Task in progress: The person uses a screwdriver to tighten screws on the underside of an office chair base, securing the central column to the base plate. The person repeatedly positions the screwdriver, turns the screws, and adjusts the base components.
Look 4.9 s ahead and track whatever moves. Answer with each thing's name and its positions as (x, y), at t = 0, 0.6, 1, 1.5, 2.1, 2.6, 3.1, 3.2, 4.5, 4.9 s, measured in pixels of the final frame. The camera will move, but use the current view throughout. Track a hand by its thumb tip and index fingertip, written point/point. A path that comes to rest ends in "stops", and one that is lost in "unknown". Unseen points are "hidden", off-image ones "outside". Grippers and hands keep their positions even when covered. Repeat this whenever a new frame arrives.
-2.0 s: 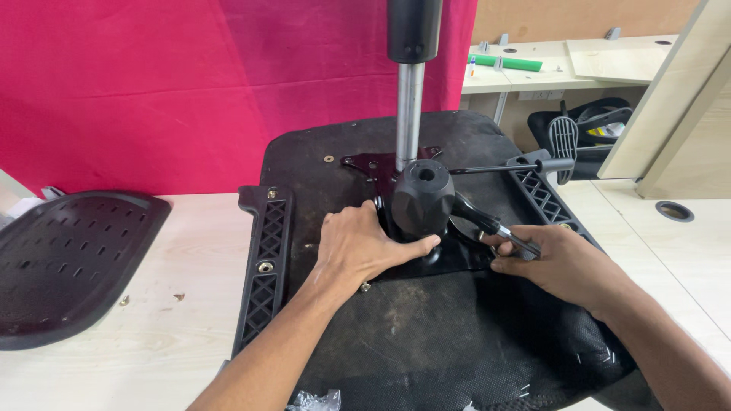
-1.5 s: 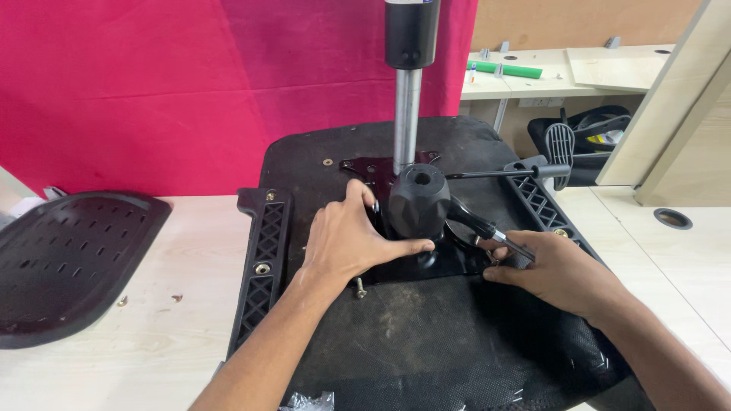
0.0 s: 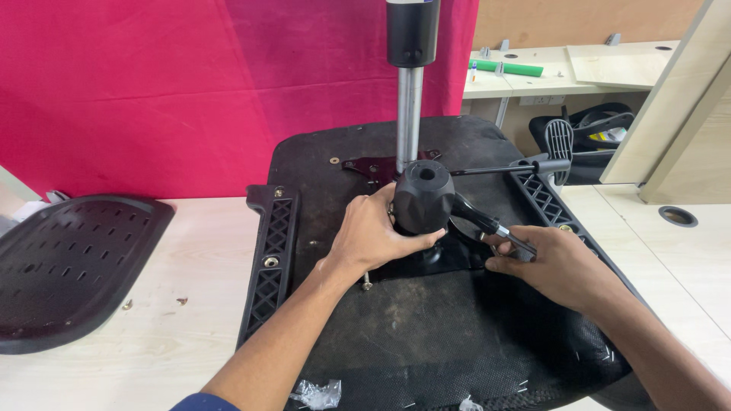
black-handled screwdriver: (501, 232) (503, 233) (501, 232) (502, 232) (497, 229) (496, 231) (514, 232) (524, 229) (504, 226) (498, 231)
left hand: (439, 238)/(414, 201) (439, 241)/(417, 200) (439, 241)/(416, 202) (410, 245)/(388, 203) (435, 261)/(442, 271) (460, 257)/(459, 252) (464, 265)/(465, 261) (461, 263)/(464, 257) (475, 281)/(466, 259) (479, 268)/(474, 248)
right hand: (486, 266)/(494, 250) (483, 268)/(492, 251) (484, 268)/(491, 247) (493, 251)/(499, 247) (494, 241)/(500, 257) (492, 239)/(494, 255) (506, 243)/(516, 252) (513, 238)/(522, 250) (491, 243)/(491, 247) (486, 250)/(489, 258)

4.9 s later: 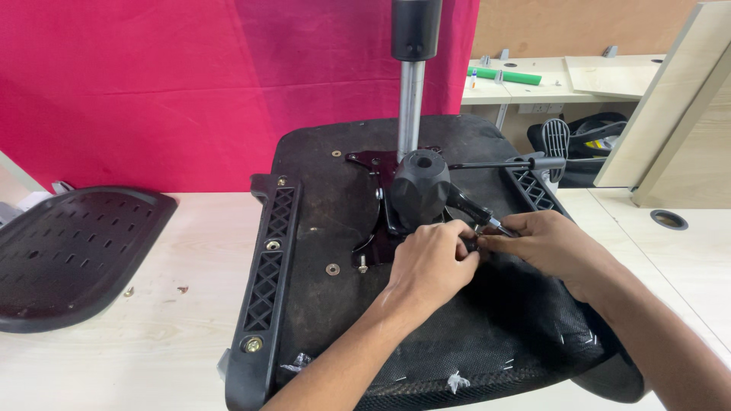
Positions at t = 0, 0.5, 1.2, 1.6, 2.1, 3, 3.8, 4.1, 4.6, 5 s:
black-handled screwdriver: (493, 223) (494, 220) (527, 207) (517, 225) (520, 229) (509, 224) (534, 212) (474, 216) (398, 205) (345, 220)
long metal screw: (488, 239) (488, 239) (488, 239) (509, 238) (502, 246) (487, 248) (451, 260) (432, 263) hidden hidden
left hand: (474, 256)/(470, 238) (478, 244)/(470, 240) (473, 256)/(468, 244) (499, 256)/(485, 242) (497, 245)/(483, 245) (476, 238)/(487, 232) (453, 233)/(475, 232) (432, 220)/(457, 233) (382, 208)/(392, 215) (317, 244)/(329, 244)
right hand: (481, 241)/(485, 249) (480, 234)/(485, 249) (512, 222)/(513, 228) (512, 244)/(510, 236) (515, 249)/(513, 243) (499, 241)/(509, 248) (503, 226)/(517, 242) (458, 229)/(447, 237) (393, 224)/(385, 234) (345, 233)/(353, 240)

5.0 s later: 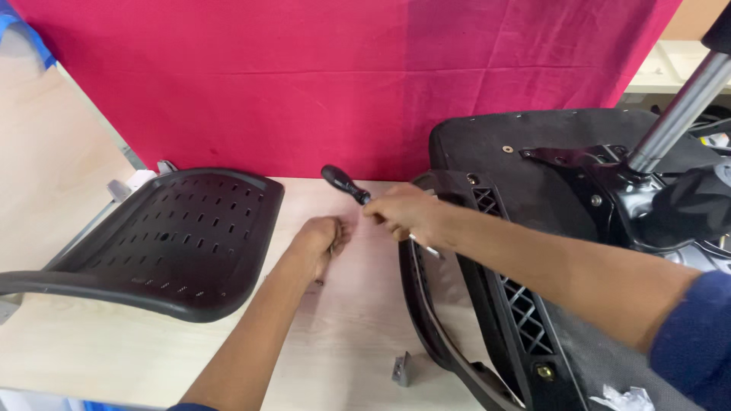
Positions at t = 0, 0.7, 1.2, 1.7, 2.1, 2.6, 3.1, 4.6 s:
black-handled screwdriver: (367, 201) (390, 248) (398, 249) (367, 229) (391, 183) (481, 205) (494, 218) (526, 204)
short metal screw: (195, 262) (195, 262) (339, 226) hidden hidden hidden hidden hidden
left hand: (337, 225)/(349, 226) (340, 259)/(344, 240) (347, 268)/(346, 242) (342, 214)/(352, 209) (371, 176)/(380, 169) (432, 197)/(442, 200) (466, 225)/(459, 210) (510, 238)/(492, 212)
right hand: (366, 214)/(374, 221) (390, 256)/(395, 258) (393, 265)/(395, 260) (367, 237)/(374, 245) (392, 200)/(395, 207) (481, 222)/(474, 218) (486, 235)/(488, 231) (520, 214)/(519, 218)

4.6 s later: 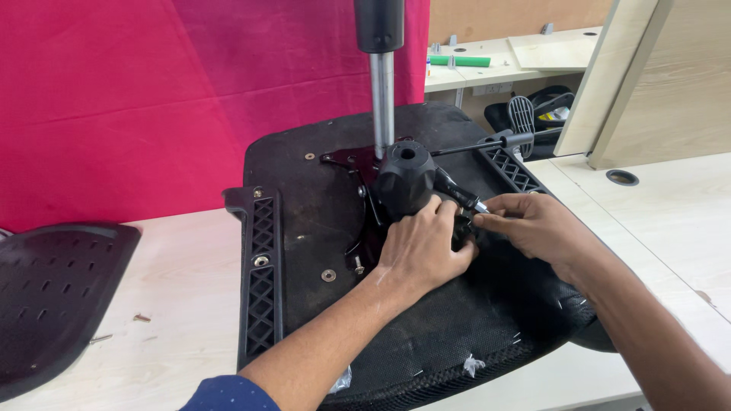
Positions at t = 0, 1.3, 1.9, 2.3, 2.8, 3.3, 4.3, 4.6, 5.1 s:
black-handled screwdriver: (480, 207) (474, 211) (472, 210) (509, 188) (402, 235) (370, 232) stops
left hand: (471, 244)/(449, 220) (470, 244)/(446, 231) (469, 244)/(447, 227) (446, 251)/(445, 240) (367, 275)/(369, 258) (344, 253)/(350, 247) (343, 257)/(347, 244) (340, 259)/(345, 246) (353, 256)/(350, 250)
right hand: (476, 218)/(475, 222) (463, 227)/(468, 223) (467, 228)/(471, 224) (483, 204)/(492, 218) (387, 265)/(387, 252) (356, 255)/(366, 251) (358, 260)/(368, 255) (355, 261)/(367, 255) (358, 269)/(373, 254)

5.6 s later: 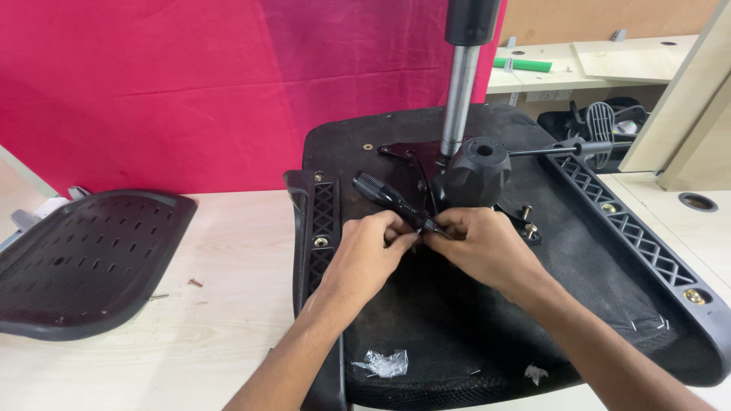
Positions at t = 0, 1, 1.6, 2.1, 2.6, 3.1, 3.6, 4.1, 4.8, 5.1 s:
black-handled screwdriver: (429, 225) (431, 227) (430, 223) (429, 226) (429, 228) (432, 226) (434, 140) (429, 141) (421, 144) (423, 145)
left hand: (413, 235)/(408, 230) (412, 236)/(409, 231) (410, 246)/(412, 231) (414, 249)/(410, 234) (416, 251)/(410, 241) (415, 250)/(414, 235) (426, 255)/(413, 232) stops
right hand: (429, 239)/(431, 236) (422, 243)/(423, 242) (416, 239)/(424, 242) (418, 240)/(421, 240) (419, 239)/(425, 242) (426, 236)/(426, 243) (430, 154)/(416, 159) (419, 150)/(408, 147) (420, 168)/(411, 161) (417, 171)/(417, 164)

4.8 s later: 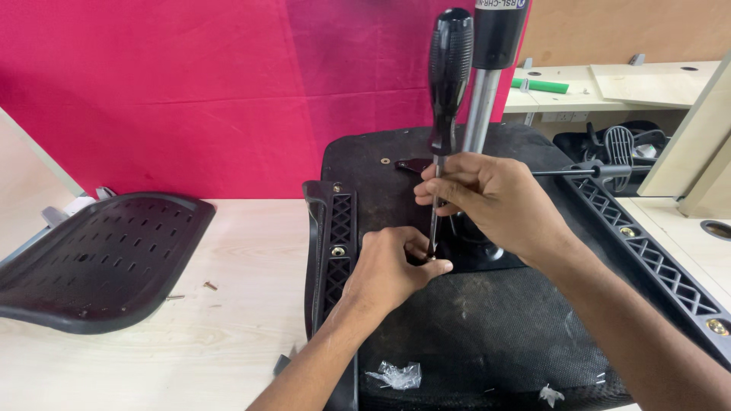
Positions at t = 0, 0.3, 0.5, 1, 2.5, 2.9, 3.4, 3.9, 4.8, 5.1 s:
black-handled screwdriver: (441, 160) (442, 161) (447, 161) (450, 162) (457, 167) (550, 118) (586, 186) (571, 198) (489, 138) (488, 143)
left hand: (442, 266)/(425, 258) (439, 264)/(427, 254) (437, 263)/(429, 255) (442, 264)/(427, 257) (445, 267)/(433, 257) (440, 254)/(433, 239) (420, 195)/(425, 205) (445, 173)/(444, 181) (489, 165)/(480, 144) (492, 165)/(481, 146)
right hand: (439, 183)/(430, 176) (435, 186)/(436, 179) (438, 187)/(433, 177) (435, 193)/(436, 184) (441, 200)/(444, 194) (521, 138)/(495, 146) (566, 202)/(563, 214) (551, 226)/(557, 237) (487, 151)/(490, 151) (488, 158)/(490, 152)

